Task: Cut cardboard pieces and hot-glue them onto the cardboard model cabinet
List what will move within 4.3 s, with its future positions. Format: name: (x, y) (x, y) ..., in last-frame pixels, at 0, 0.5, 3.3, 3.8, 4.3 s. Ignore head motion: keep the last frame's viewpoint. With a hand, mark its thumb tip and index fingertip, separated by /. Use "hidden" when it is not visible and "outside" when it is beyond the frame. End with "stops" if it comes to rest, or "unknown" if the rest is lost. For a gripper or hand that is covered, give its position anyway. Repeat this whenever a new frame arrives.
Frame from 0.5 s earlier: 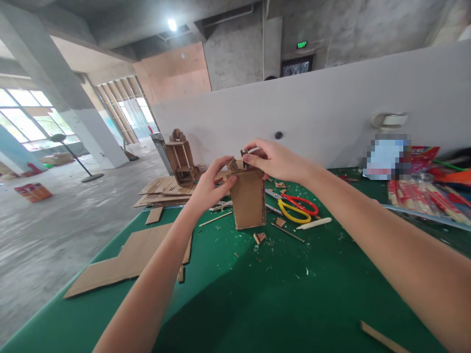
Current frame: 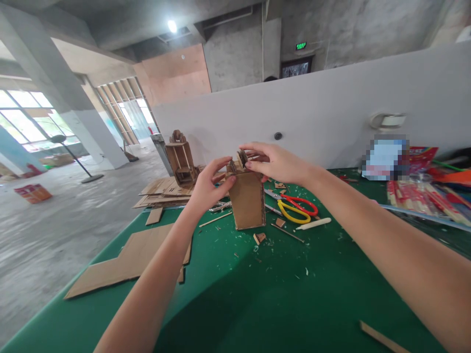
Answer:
left hand: (234, 179)/(233, 160) (234, 179)/(233, 161) (234, 177)/(232, 157) (234, 177)/(234, 159) (237, 178)/(227, 148)

